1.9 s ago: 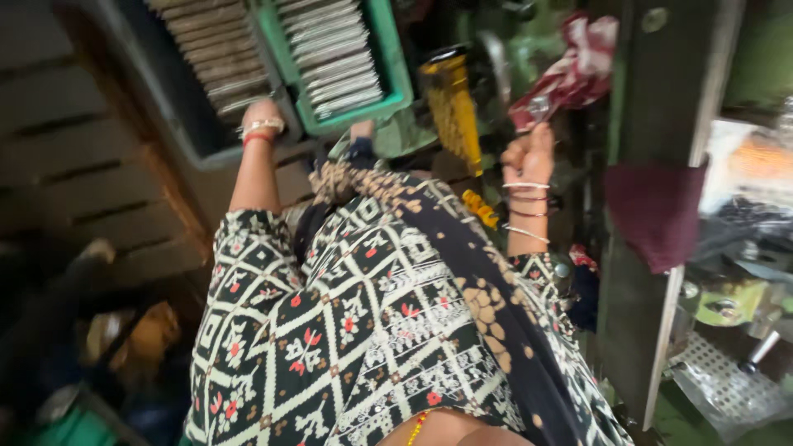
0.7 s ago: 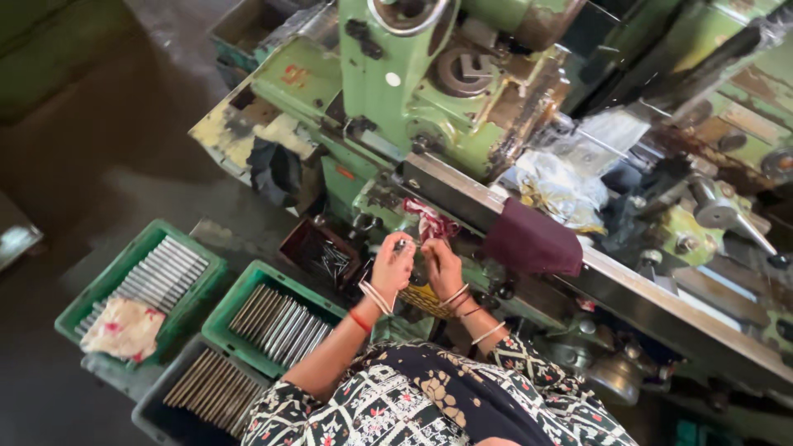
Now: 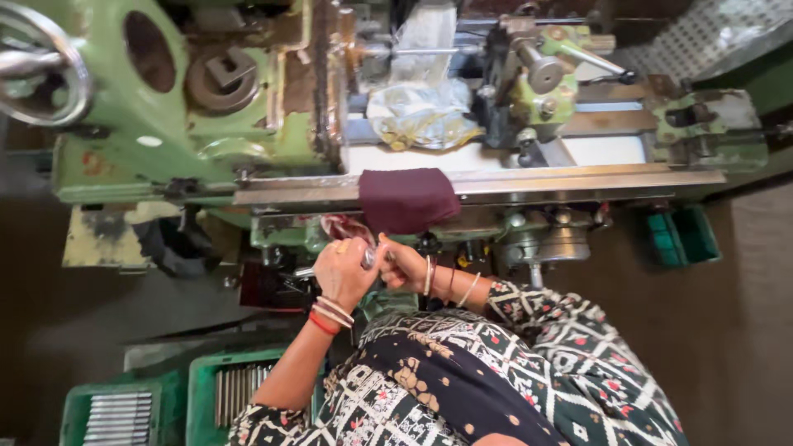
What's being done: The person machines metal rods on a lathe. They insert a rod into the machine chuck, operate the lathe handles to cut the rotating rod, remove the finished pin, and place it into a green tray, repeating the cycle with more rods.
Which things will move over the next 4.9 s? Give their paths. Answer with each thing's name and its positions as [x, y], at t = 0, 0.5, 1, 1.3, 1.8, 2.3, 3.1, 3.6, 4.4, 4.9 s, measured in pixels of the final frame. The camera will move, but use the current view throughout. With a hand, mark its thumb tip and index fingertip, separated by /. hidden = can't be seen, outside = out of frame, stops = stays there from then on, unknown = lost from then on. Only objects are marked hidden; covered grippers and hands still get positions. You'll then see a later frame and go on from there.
tailstock lever with black knob: [595, 61] [575, 56] [577, 68] [581, 73] [573, 78] [583, 69] stops
round steel lathe dog: [368, 258] [389, 11] [411, 57] [404, 53] [389, 53] [387, 65] [381, 64] [376, 58] hidden hidden
round steel lathe dog: [382, 52] [382, 52] [382, 52] [382, 52] [385, 67] [388, 81] hidden hidden [316, 277] [294, 308]
small steel key wrench: [385, 255] [611, 38] hidden hidden hidden hidden hidden hidden hidden hidden
metal rod: [419, 52] [419, 52] [419, 52] [430, 54] [426, 67] [423, 79] [418, 83] [370, 170] [286, 320] [293, 330]
metal rod: [325, 268] [413, 54] [419, 69] [417, 66] [421, 60] [414, 69] [413, 66] [417, 56] hidden hidden
left hand: [383, 245]/[362, 258] outside/[414, 19] [410, 32]/[413, 44] [407, 31]/[413, 40] [393, 30]/[403, 31] [384, 43]/[393, 50] [404, 40]/[401, 49] [421, 75]/[398, 49] [320, 276]/[298, 275] [305, 295]/[284, 296]
right hand: [374, 248]/[387, 265] [585, 48]/[585, 44] [610, 62]/[609, 63] [611, 72]/[612, 75] [601, 94]/[603, 98] [613, 78]/[609, 75] [746, 143]/[758, 124] [612, 204]/[618, 195] [335, 253]/[341, 263] [299, 281]/[307, 289]

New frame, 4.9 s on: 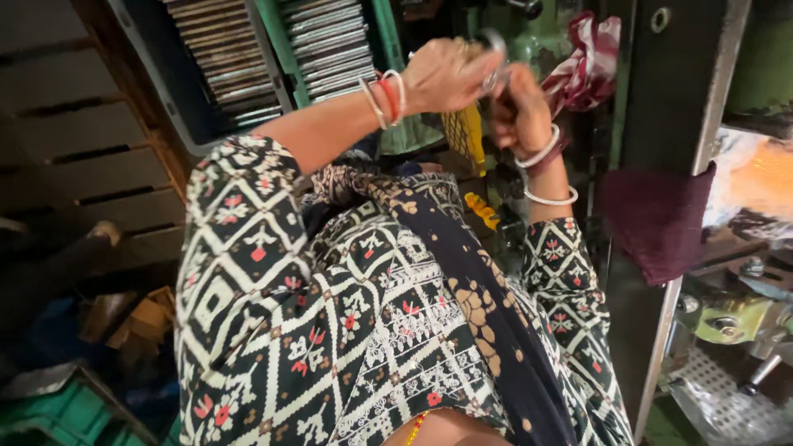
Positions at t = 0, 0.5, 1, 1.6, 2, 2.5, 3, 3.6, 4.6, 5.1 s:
round steel lathe dog: [494, 77] [551, 65] [566, 111] [571, 98] [505, 54] [494, 34] [545, 48] [527, 107] [611, 177] [665, 220]
small steel key wrench: hidden hidden [562, 129] [568, 118] [545, 96] [504, 57] [514, 96] [523, 129] [665, 376] [670, 401]
metal rod: [460, 81] [444, 85] [302, 82] hidden hidden hidden hidden hidden hidden hidden
metal rod: hidden hidden hidden [249, 93] [313, 32] [454, 75] [525, 52] [508, 87] [624, 142] [680, 181]
left hand: [500, 81]/[500, 47] [449, 89]/[442, 79] [311, 75]/[311, 72] [287, 93]/[267, 94] [334, 18]/[334, 7] [484, 48]/[491, 27] [554, 70]/[563, 29] [549, 121]/[531, 101] [638, 185]/[610, 167] [691, 226]/[666, 209]
right hand: [521, 69]/[506, 80] [562, 71]/[554, 71] [577, 126]/[564, 125] [581, 115]/[565, 117] [509, 73]/[507, 80] [509, 41]/[497, 50] [568, 51]/[552, 53] [538, 128]/[519, 134] [666, 370]/[659, 363] [674, 393]/[666, 387]

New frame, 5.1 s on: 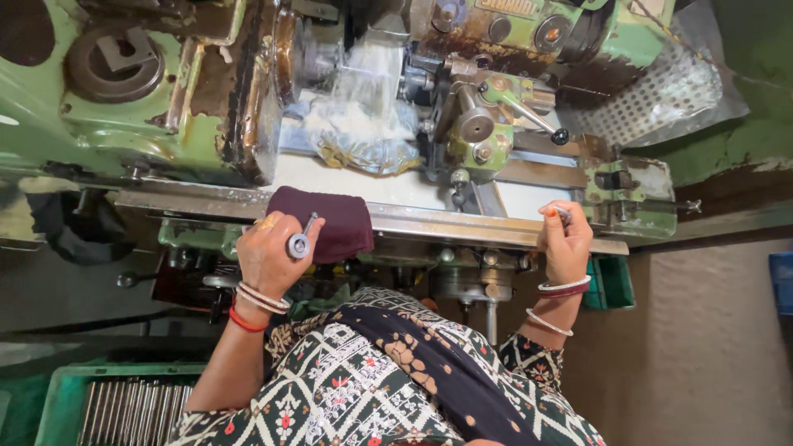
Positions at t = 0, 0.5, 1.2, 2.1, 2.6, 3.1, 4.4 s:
round steel lathe dog: hidden hidden [341, 73] [341, 73] [341, 73] [343, 79] [346, 95]
round steel lathe dog: [299, 245] [362, 55] [363, 67] [359, 66] [359, 67] [346, 63] [341, 76]
small steel key wrench: [560, 213] [605, 102] hidden hidden hidden hidden hidden
metal rod: hidden hidden [388, 81] [389, 81] [387, 81] hidden [376, 112]
metal rod: [265, 235] [384, 98] hidden hidden hidden [378, 78] [377, 80]
left hand: [323, 217]/[294, 241] [387, 27]/[387, 47] [367, 48]/[370, 59] [364, 49]/[366, 55] [362, 48]/[363, 55] [355, 37]/[361, 45] [381, 65]/[377, 72]
right hand: [550, 208]/[546, 211] [600, 102]/[598, 99] [558, 139]/[557, 133] [558, 132]/[557, 131] [558, 134]/[556, 134] [548, 144]/[546, 146] [670, 233]/[676, 222]

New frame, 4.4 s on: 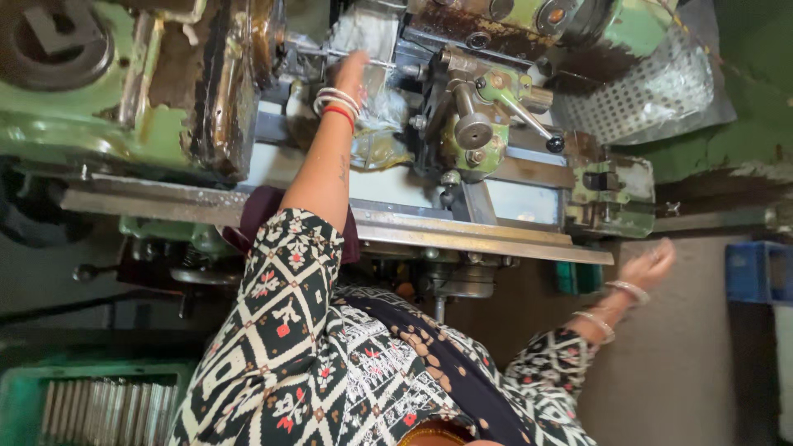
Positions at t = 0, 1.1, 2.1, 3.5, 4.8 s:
round steel lathe dog: [330, 74] [217, 277] [225, 233] [189, 269] [239, 289]
metal rod: [362, 94] [189, 312] [170, 384] hidden hidden
metal rod: hidden hidden hidden [149, 332] [182, 303]
left hand: [369, 43]/[364, 50] [215, 280]/[191, 277] [177, 367]/[171, 362] [158, 336]/[144, 329] [240, 281]/[222, 290]
right hand: [652, 237]/[658, 226] [248, 257]/[247, 267] [239, 229]/[241, 231] [202, 267]/[207, 273] [245, 278]/[263, 296]

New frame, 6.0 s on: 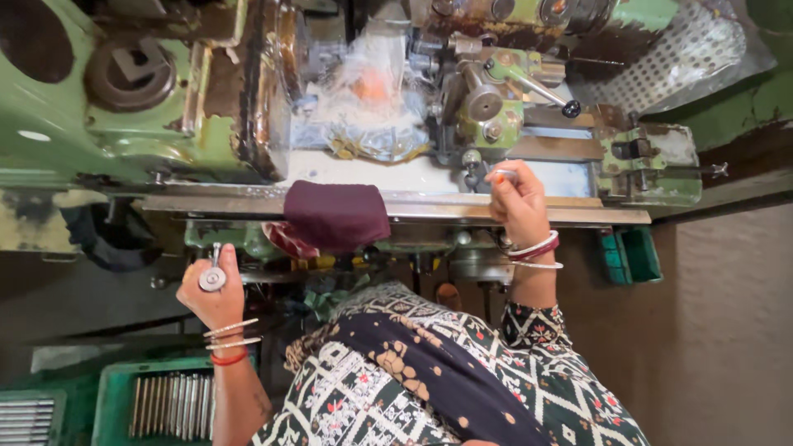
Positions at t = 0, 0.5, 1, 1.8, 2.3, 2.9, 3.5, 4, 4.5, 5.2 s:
round steel lathe dog: [212, 279] [261, 251] [307, 178] [371, 60] [364, 53] [364, 53] [364, 52] [364, 52] [363, 51] [352, 64]
small steel key wrench: [502, 175] [562, 169] [598, 144] hidden hidden hidden hidden hidden hidden hidden
metal rod: hidden hidden hidden [395, 65] [395, 65] [390, 64] [391, 63] [390, 63] [391, 64] [382, 90]
metal rod: [208, 282] [258, 253] [298, 174] [399, 84] [393, 79] [396, 77] [394, 73] [395, 75] [397, 71] [381, 71]
left hand: [229, 247]/[221, 275] [277, 218]/[264, 242] [347, 141]/[321, 154] [378, 37]/[381, 54] [367, 32]/[369, 41] [368, 32]/[369, 42] [368, 32]/[368, 41] [367, 31]/[372, 41] [368, 26]/[376, 38] [352, 37]/[357, 44]
right hand: [499, 177]/[495, 179] [557, 166]/[552, 170] [584, 143]/[585, 147] [569, 111]/[565, 98] [570, 106]/[567, 100] [570, 99]/[568, 100] [571, 100]/[569, 101] [572, 99]/[569, 101] [567, 109]/[564, 114] [572, 97]/[572, 107]

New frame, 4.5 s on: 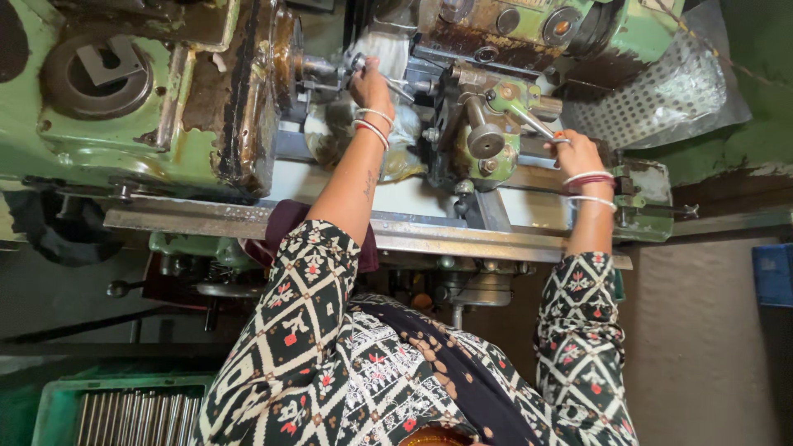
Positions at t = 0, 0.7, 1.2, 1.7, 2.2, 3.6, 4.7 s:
round steel lathe dog: [358, 63] [345, 74] [343, 72] [341, 72] [340, 71] hidden hidden
round steel lathe dog: [342, 77] hidden hidden hidden hidden [213, 296] [239, 259]
metal rod: [387, 79] [374, 105] [376, 105] [364, 96] [372, 99] [191, 333] [182, 391]
metal rod: [392, 87] [375, 84] [378, 83] [377, 80] [376, 80] hidden hidden
left hand: [366, 38]/[372, 50] [348, 46]/[351, 54] [352, 43]/[358, 52] [339, 41]/[353, 41] [343, 44]/[354, 46] [214, 296]/[192, 292] [187, 386]/[185, 380]
right hand: [557, 142]/[553, 146] [564, 131]/[562, 140] [564, 125]/[560, 139] [543, 157]/[546, 154] [619, 169]/[621, 153] [238, 273]/[236, 280] [262, 247]/[263, 248]

